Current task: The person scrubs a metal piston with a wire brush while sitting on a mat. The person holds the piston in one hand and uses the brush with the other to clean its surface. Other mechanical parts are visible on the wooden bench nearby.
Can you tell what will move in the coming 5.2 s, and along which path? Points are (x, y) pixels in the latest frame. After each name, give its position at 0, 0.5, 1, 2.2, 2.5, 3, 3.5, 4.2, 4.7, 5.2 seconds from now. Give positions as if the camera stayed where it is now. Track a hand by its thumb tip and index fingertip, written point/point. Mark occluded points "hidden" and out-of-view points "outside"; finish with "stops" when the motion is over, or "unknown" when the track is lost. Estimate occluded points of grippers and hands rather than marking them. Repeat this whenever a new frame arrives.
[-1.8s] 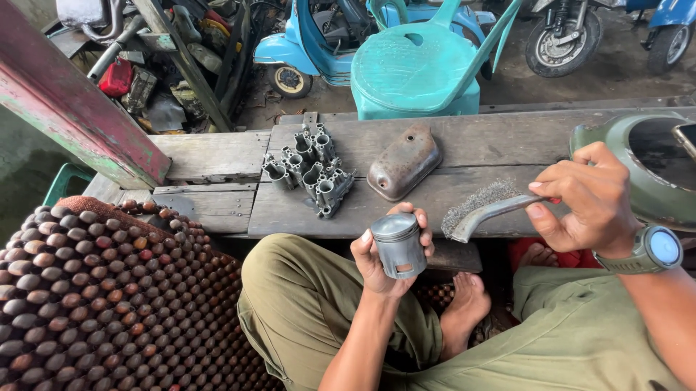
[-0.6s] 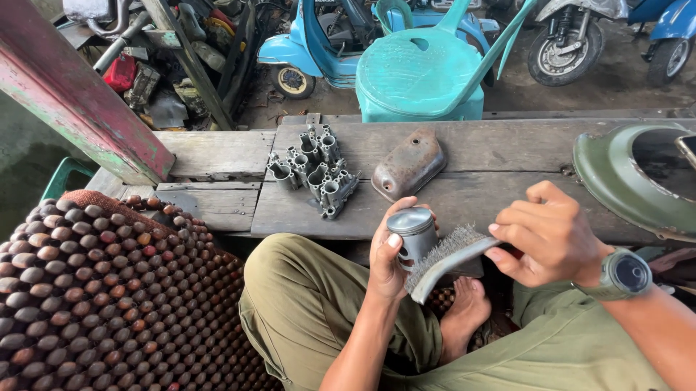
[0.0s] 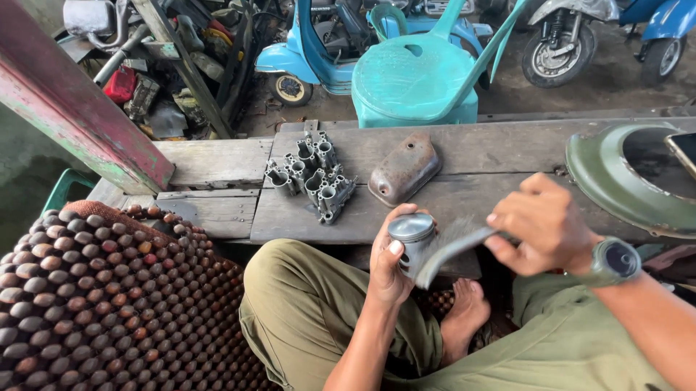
silver metal piston: (414, 240) (417, 242) (419, 246) (408, 248) (406, 248) (421, 239) (417, 240) (422, 232) (434, 227) (435, 229)
wire brush: (457, 245) (450, 266) (479, 243) (504, 210) (493, 221) (454, 256) (459, 238) (492, 208) (462, 241) (471, 230)
left hand: (400, 247)/(413, 210) (404, 247)/(418, 211) (399, 241)/(426, 206) (382, 234)/(423, 205) (384, 239)/(414, 209) (394, 228)/(419, 202) (386, 225)/(416, 201) (422, 256)/(410, 195) (451, 259)/(409, 192) (456, 260)/(412, 191)
right hand: (490, 241)/(495, 227) (485, 250)/(489, 235) (514, 237)/(517, 219) (543, 211)/(551, 197) (530, 223)/(536, 204) (487, 248)/(494, 232) (489, 238)/(493, 225) (526, 208)/(529, 199) (503, 228)/(508, 216) (505, 227)/(510, 213)

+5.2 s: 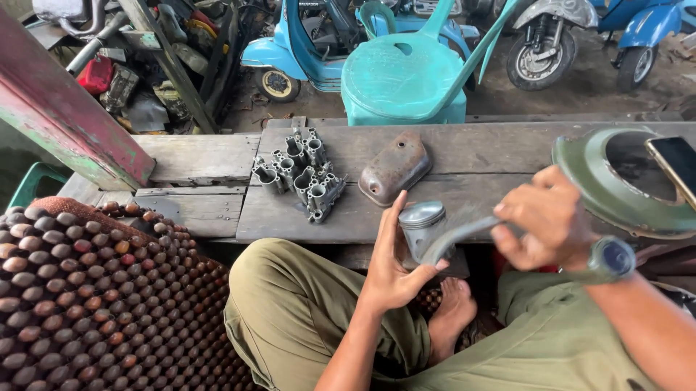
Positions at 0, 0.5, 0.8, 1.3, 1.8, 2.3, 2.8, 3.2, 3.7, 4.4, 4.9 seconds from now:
silver metal piston: (425, 230) (420, 231) (418, 230) (417, 230) (409, 224) (409, 225) (412, 230) stops
wire brush: (461, 231) (473, 211) (465, 216) (463, 215) (485, 201) (451, 223) (445, 236) (488, 206) (455, 216) (436, 242) (433, 247)
left hand: (446, 262)/(403, 191) (445, 261)/(401, 194) (448, 260)/(403, 197) (449, 258)/(403, 198) (435, 250)/(392, 191) (433, 249)/(390, 194) (439, 254)/(399, 198) (444, 260)/(402, 195) stops
right hand: (495, 228)/(499, 215) (510, 212)/(514, 203) (499, 218)/(503, 207) (495, 219)/(502, 207) (519, 200)/(522, 194) (489, 218)/(495, 208) (485, 226)/(491, 214) (513, 206)/(510, 197) (490, 216)/(497, 208) (472, 236)/(480, 224) (468, 241)/(476, 228)

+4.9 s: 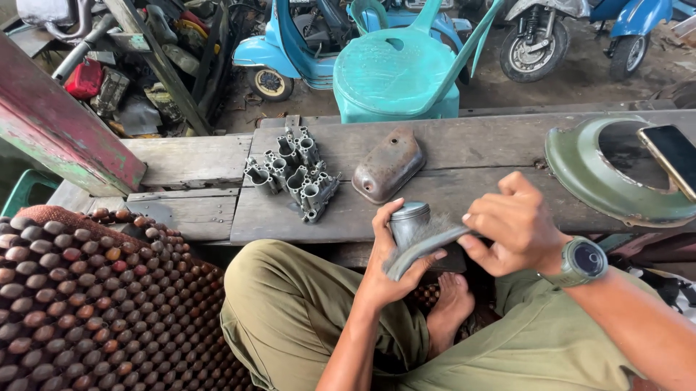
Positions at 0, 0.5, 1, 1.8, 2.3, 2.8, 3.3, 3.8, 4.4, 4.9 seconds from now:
wire brush: (428, 244) (429, 256) (464, 213) (439, 222) (435, 230) (427, 236) (431, 239) (424, 259) (425, 237) (480, 215)
left hand: (442, 255)/(398, 202) (428, 256)/(398, 205) (432, 252)/(389, 196) (429, 248)/(392, 201) (427, 249)/(389, 203) (415, 249)/(387, 203) (424, 247)/(387, 203) (426, 247)/(387, 203) (419, 247)/(391, 201) (431, 253)/(388, 203)
right hand: (463, 238)/(471, 224) (467, 243)/(475, 229) (495, 209)/(495, 202) (466, 204)/(467, 206) (472, 207)/(467, 208) (474, 208)/(465, 207) (469, 210)/(466, 212) (465, 223)/(461, 220) (464, 213)/(462, 214) (522, 189)/(508, 191)

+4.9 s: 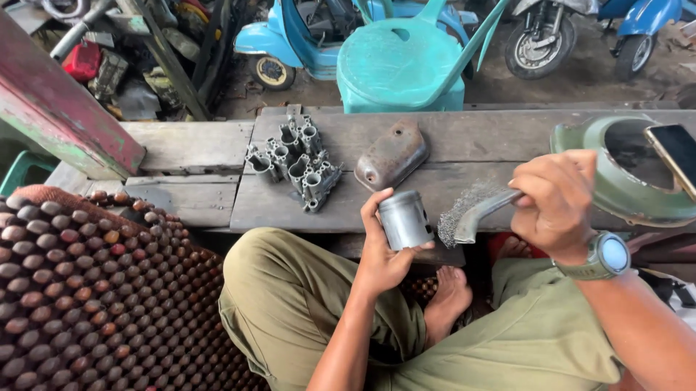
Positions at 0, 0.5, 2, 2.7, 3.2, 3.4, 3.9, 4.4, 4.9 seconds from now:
wire brush: (484, 209) (426, 244) (437, 232) (422, 255) (465, 196) (433, 227) (435, 219) (420, 254) (420, 244)
left hand: (432, 246)/(391, 195) (411, 243)/(388, 193) (422, 241)/(391, 195) (421, 241)/(379, 199) (403, 236)/(373, 199) (409, 239)/(374, 200) (414, 236)/(387, 196) (414, 241)/(391, 195) (412, 245)/(393, 196)
right hand: (528, 183)/(513, 185) (458, 212)/(458, 213) (471, 212)/(468, 210) (462, 220)/(457, 218) (491, 187)/(494, 186) (472, 208)/(468, 209) (470, 203)/(468, 202) (462, 217)/(457, 215) (461, 215)/(458, 215)

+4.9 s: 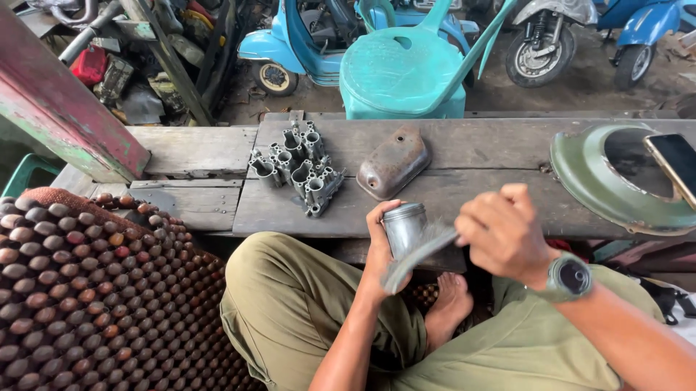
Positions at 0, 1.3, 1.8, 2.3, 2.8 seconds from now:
wire brush: (422, 251) (425, 228) (427, 227) (424, 242) (423, 252)
left hand: (414, 251)/(395, 203) (402, 252)/(395, 201) (404, 254)/(399, 202) (397, 258)/(397, 201) (415, 252)/(399, 203)

